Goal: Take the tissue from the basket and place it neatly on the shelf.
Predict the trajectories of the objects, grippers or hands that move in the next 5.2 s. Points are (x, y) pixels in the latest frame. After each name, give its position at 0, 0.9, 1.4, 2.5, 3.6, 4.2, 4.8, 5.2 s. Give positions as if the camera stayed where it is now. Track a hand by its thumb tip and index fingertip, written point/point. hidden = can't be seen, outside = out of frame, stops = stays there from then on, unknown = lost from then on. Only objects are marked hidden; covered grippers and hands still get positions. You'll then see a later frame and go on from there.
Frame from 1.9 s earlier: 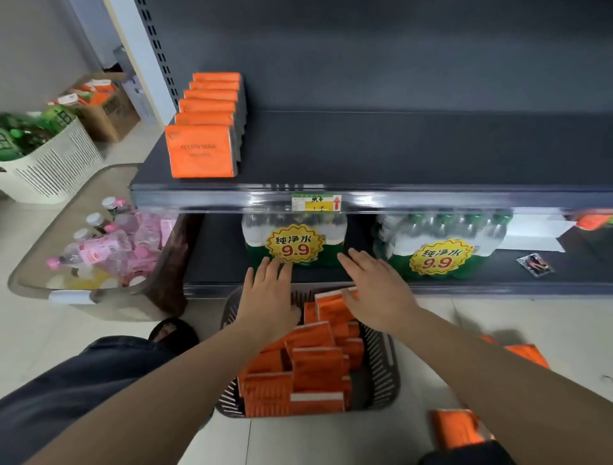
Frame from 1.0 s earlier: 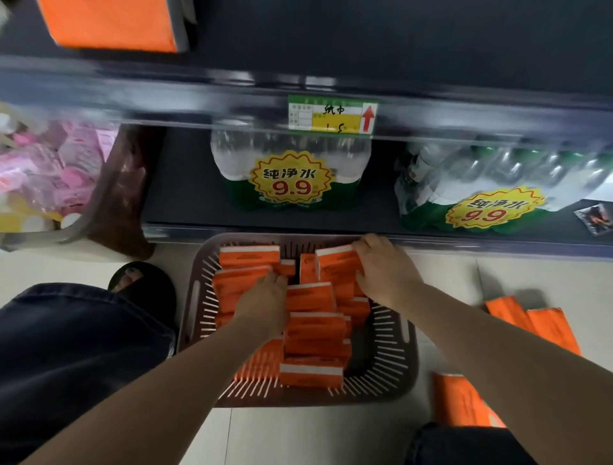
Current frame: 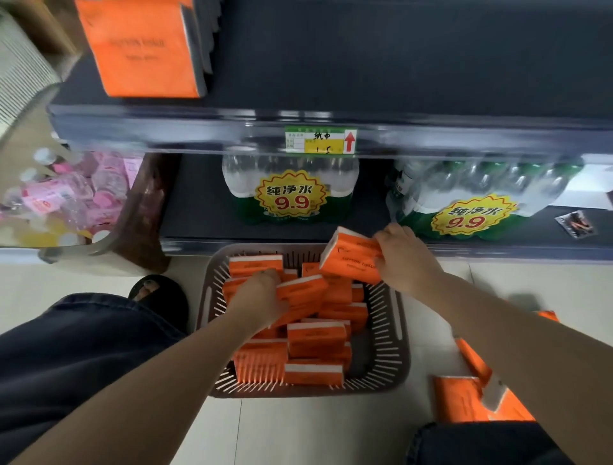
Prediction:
orange tissue pack: (352, 256) (327, 256) (326, 190) outside outside outside outside outside
orange tissue pack: (302, 296) (261, 245) (252, 169) outside outside outside outside outside
left hand: (286, 297)/(282, 289) (277, 196)/(267, 193) (307, 149)/(254, 100) outside outside outside outside outside
right hand: (373, 255)/(372, 239) (345, 228)/(333, 213) (346, 155)/(350, 110) outside outside outside outside outside

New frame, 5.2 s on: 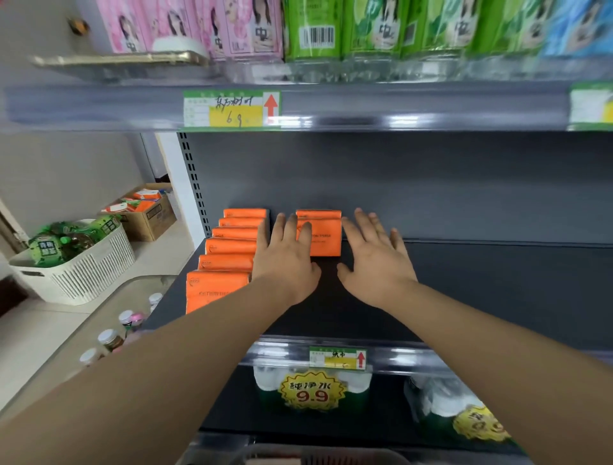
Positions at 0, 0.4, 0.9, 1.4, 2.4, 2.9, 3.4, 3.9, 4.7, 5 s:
orange tissue pack: outside outside outside outside outside outside outside outside outside (328, 451)
orange tissue pack: outside outside outside outside outside outside outside outside outside (382, 461)
left hand: (317, 257)/(306, 213) (324, 321)/(315, 263) (322, 436)/(312, 365) outside outside outside outside outside outside/(316, 461) (297, 453)/(301, 444)
right hand: (339, 260)/(346, 212) (350, 315)/(363, 254) (355, 438)/(365, 362) outside outside outside outside outside outside outside

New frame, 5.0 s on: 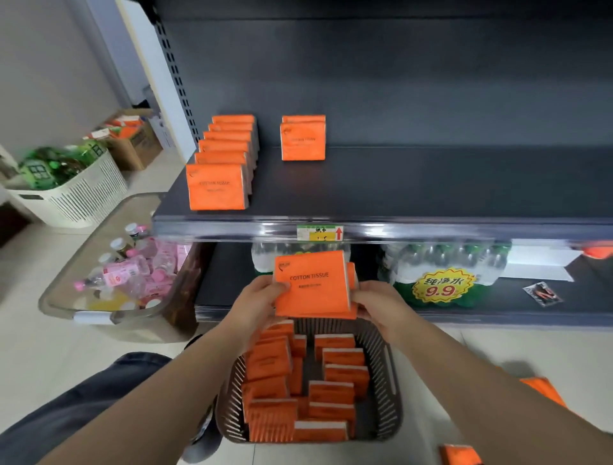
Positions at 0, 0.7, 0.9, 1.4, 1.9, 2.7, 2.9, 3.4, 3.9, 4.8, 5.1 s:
orange tissue pack: (311, 284) (299, 211) (302, 188) (304, 164) stops
orange tissue pack: (351, 292) (338, 212) (330, 194) (315, 160) (303, 135) stops
left hand: (288, 284)/(291, 282) (269, 201)/(274, 203) (272, 178)/(278, 181) (282, 153)/(282, 151) (289, 148)/(286, 140) (292, 154)/(284, 150) (290, 153)/(280, 148) (291, 134)/(284, 124) (296, 156)/(286, 115) (299, 272)/(291, 225) (296, 325)/(290, 279)
right hand: (340, 296)/(337, 297) (342, 210)/(335, 213) (343, 179)/(334, 206) (325, 146)/(320, 162) (320, 149)/(314, 144) (319, 152)/(317, 145) (318, 153)/(315, 145) (315, 144)/(326, 110) (318, 161)/(331, 115) (324, 275)/(336, 223) (325, 330)/(331, 278)

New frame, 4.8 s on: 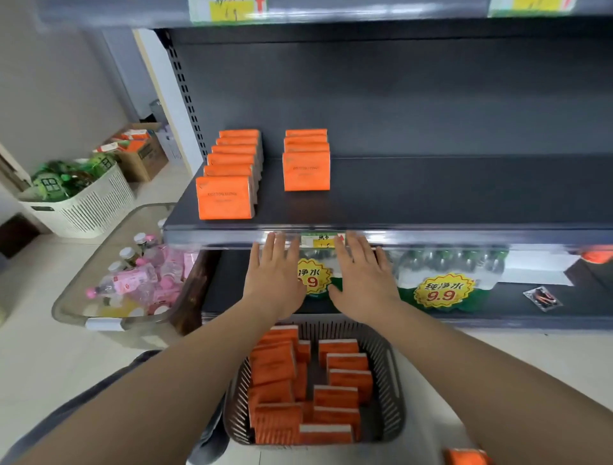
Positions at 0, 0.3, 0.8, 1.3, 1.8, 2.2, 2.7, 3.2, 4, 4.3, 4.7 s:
orange tissue pack: (326, 434) (326, 434) (326, 434) (326, 434) (324, 427) (326, 419) (332, 399) (327, 359) (313, 308) (313, 280) (314, 222)
orange tissue pack: (278, 424) (278, 424) (278, 424) (278, 424) (283, 423) (282, 421) (285, 410) (283, 357) (275, 303) (274, 273) (304, 192)
left hand: (304, 278)/(295, 233) (301, 329)/(294, 285) (279, 400)/(280, 376) (267, 419)/(269, 400) (264, 411)/(267, 406) (266, 409)/(266, 406) (277, 402)/(274, 392) (281, 349)/(278, 338) (288, 261)/(307, 278) (302, 259)/(297, 253) (305, 200)/(300, 204)
right hand: (327, 280)/(338, 230) (329, 334)/(334, 284) (336, 408)/(338, 356) (335, 430)/(338, 410) (329, 433)/(329, 416) (331, 416)/(333, 411) (341, 377)/(343, 381) (345, 334)/(347, 355) (338, 276)/(344, 300) (340, 242)/(339, 263) (331, 213)/(328, 212)

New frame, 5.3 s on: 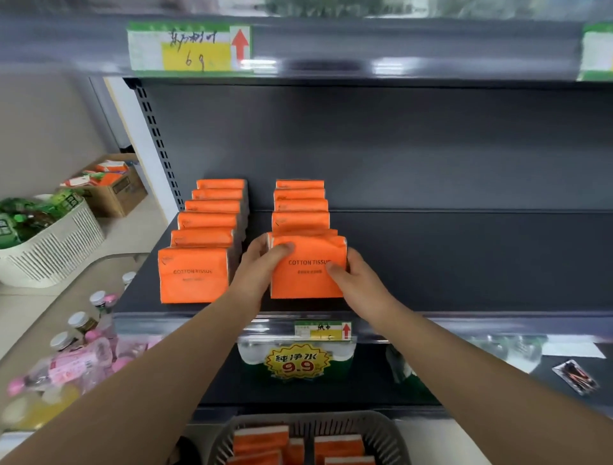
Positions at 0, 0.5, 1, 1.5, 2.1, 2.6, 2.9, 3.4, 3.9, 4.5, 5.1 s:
orange tissue pack: (257, 459) (257, 459) (257, 459) (257, 459) (257, 459) (257, 459) (257, 459) (257, 459) (257, 459) (257, 459) outside
left hand: (289, 245)/(283, 235) (286, 246)/(280, 233) (284, 249)/(279, 235) (284, 248)/(277, 239) (291, 238)/(266, 218) (300, 300)/(276, 244) (302, 353)/(277, 288) outside/(278, 392) outside outside outside
right hand: (327, 258)/(325, 250) (320, 259)/(317, 240) (320, 269)/(318, 248) (319, 272)/(316, 252) (324, 252)/(342, 220) (339, 296)/(357, 240) (338, 348)/(354, 283) (339, 454)/(348, 380) outside/(338, 458) outside outside

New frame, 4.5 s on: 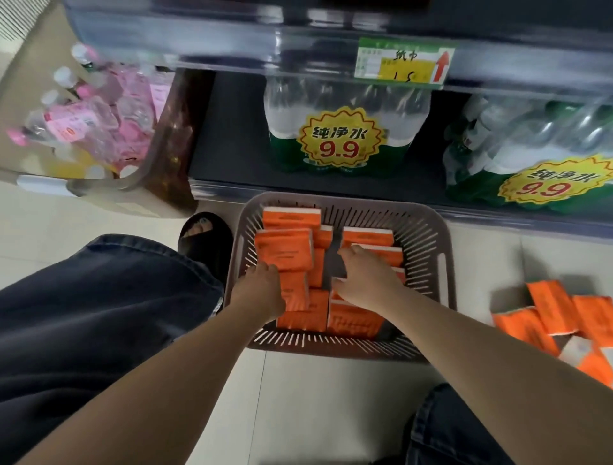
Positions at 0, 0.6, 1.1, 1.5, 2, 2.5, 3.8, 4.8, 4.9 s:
orange tissue pack: (285, 249) (281, 256) (285, 256) (299, 253) (342, 232) (377, 231) (577, 45) outside outside
orange tissue pack: (291, 290) (289, 294) (289, 300) (289, 300) (295, 285) (315, 241) outside outside outside
left hand: (280, 297)/(274, 273) (273, 286)/(271, 269) (270, 287)/(272, 274) (269, 287)/(274, 276) (293, 273)/(283, 264) (324, 218)/(312, 195) outside outside outside
right hand: (329, 277)/(335, 251) (298, 262)/(303, 257) (302, 261)/(303, 257) (317, 255)/(321, 246) (367, 238)/(371, 237) (436, 253)/(420, 237) outside outside outside

